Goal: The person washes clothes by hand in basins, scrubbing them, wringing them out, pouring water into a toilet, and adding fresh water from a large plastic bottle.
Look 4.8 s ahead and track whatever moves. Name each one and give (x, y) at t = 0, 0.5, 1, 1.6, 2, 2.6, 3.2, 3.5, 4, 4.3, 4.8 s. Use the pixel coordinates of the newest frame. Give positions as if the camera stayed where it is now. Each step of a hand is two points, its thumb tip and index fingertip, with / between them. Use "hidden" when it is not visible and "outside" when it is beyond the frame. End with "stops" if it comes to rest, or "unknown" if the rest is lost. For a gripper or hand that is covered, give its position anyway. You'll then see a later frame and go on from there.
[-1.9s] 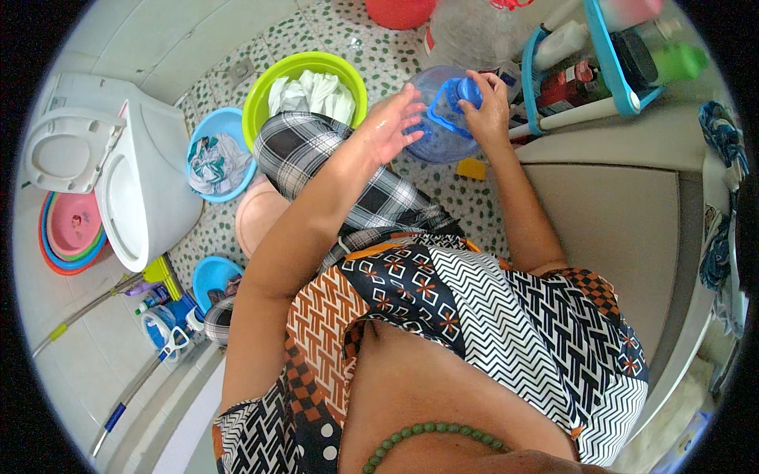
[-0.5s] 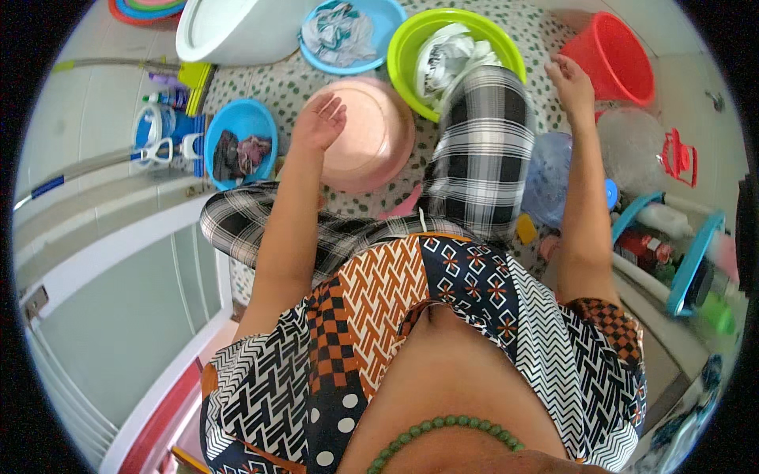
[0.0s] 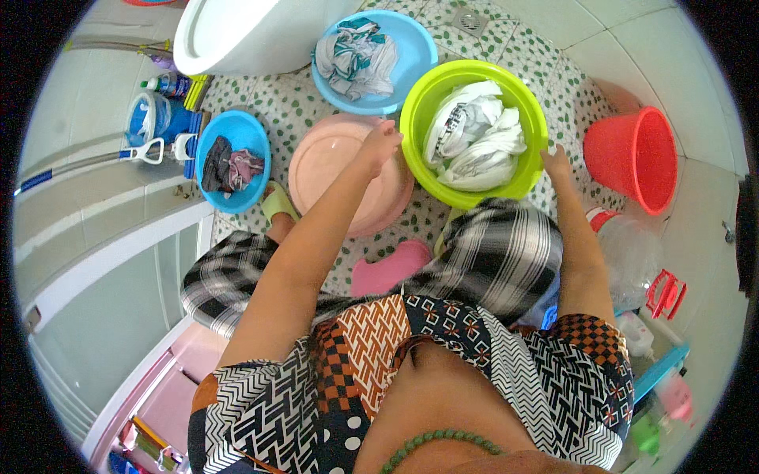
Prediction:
lime green plastic basin: (473, 134) (481, 158) (457, 159) (356, 184) (344, 186) (306, 196) stops
white T-shirt with black graphic print: (459, 117) (459, 117) (459, 117) (459, 117) (459, 117) (373, 138) (373, 148) (363, 151) (320, 136) (319, 123) (328, 110)
white T-shirt with brown lettering: (487, 154) (487, 154) (487, 154) (487, 154) (487, 154) (383, 199) (326, 219) stops
left hand: (402, 135)/(396, 124) (406, 150)/(405, 135) (376, 157)/(380, 154) (304, 187)/(305, 187) (310, 180)/(297, 171) (397, 172)/(375, 141) (383, 176)/(371, 159) (366, 185)/(360, 167) (297, 116)/(299, 77) (226, 92)/(222, 60) (263, 103)/(251, 90)
right hand: (540, 151)/(557, 146) (547, 173)/(549, 175) (564, 146)/(565, 146) (471, 125)/(472, 125) (469, 132)/(472, 122) (414, 176)/(400, 140) (386, 170)/(374, 145) (365, 147)/(365, 139) (221, 79)/(213, 76) unknown

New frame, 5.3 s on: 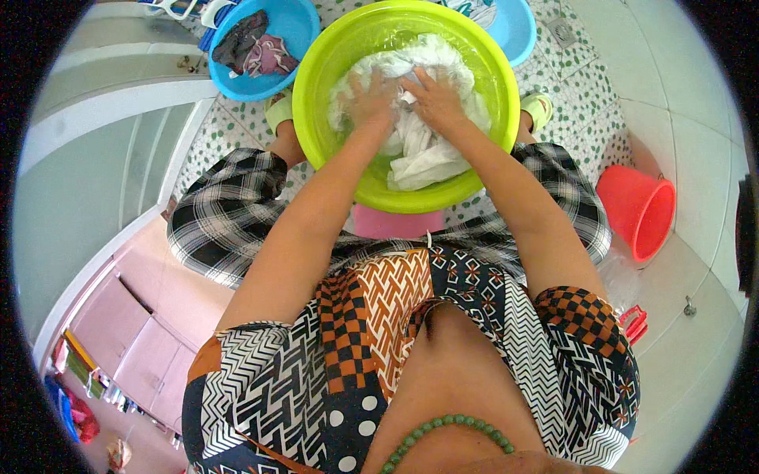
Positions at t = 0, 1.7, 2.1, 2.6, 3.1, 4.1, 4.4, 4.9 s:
white T-shirt with black graphic print: (401, 78) (427, 54) (416, 89) (409, 84) (423, 74) (393, 74) (400, 135) (400, 135)
white T-shirt with brown lettering: (427, 158) (427, 158) (427, 158) (427, 158) (427, 158) (433, 93) (449, 70) (437, 101)
right hand: (416, 104)/(401, 78) outside (443, 83)/(433, 62) (432, 95)/(430, 71) (465, 60)/(463, 50) (475, 74)/(465, 71) (488, 18)/(472, 15) outside

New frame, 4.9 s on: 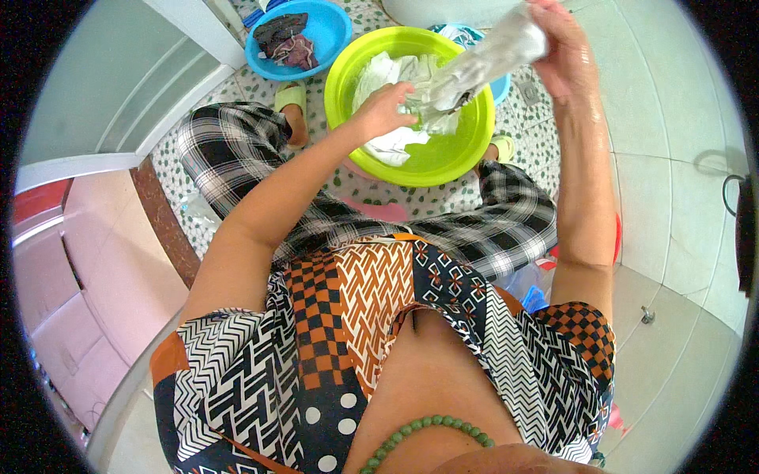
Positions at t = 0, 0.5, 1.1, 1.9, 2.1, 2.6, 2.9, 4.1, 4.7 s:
white T-shirt with brown lettering: (474, 71) (423, 72) (424, 90) (408, 79) (423, 71) (503, 48) (514, 66) (388, 148) (431, 77)
left hand: (408, 125)/(406, 91) (404, 89)/(396, 82) (397, 43)/(379, 37) (341, 33)/(341, 28) (349, 38)/(347, 30) (384, 44)/(386, 4) (417, 19)/outside (376, 120)/(366, 99) (386, 49)/(374, 44)
right hand: (531, 5)/outside (433, 16)/(427, 4) (409, 32)/(411, 25) (460, 56)/(458, 52) (482, 41)/(478, 37) outside outside (407, 148)/(409, 133) (474, 76)/(474, 70)

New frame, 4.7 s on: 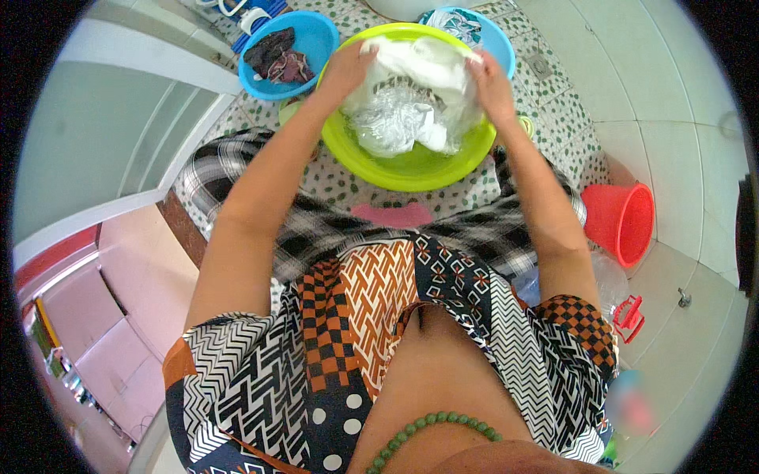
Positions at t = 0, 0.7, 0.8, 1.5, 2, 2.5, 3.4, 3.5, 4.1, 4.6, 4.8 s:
white T-shirt with brown lettering: (425, 71) (449, 29) (436, 44) (398, 143) (398, 127) (405, 103) (414, 120) (408, 122) (395, 129) (414, 133) (416, 124)
left hand: (378, 48)/(367, 44) outside outside (392, 129)/(389, 107) (390, 105)/(383, 95) (387, 95)/(383, 94) (369, 115)/(366, 109) (368, 131)/(363, 115) (378, 137)/(373, 126) (395, 128)/(385, 118) (378, 102)/(393, 105)

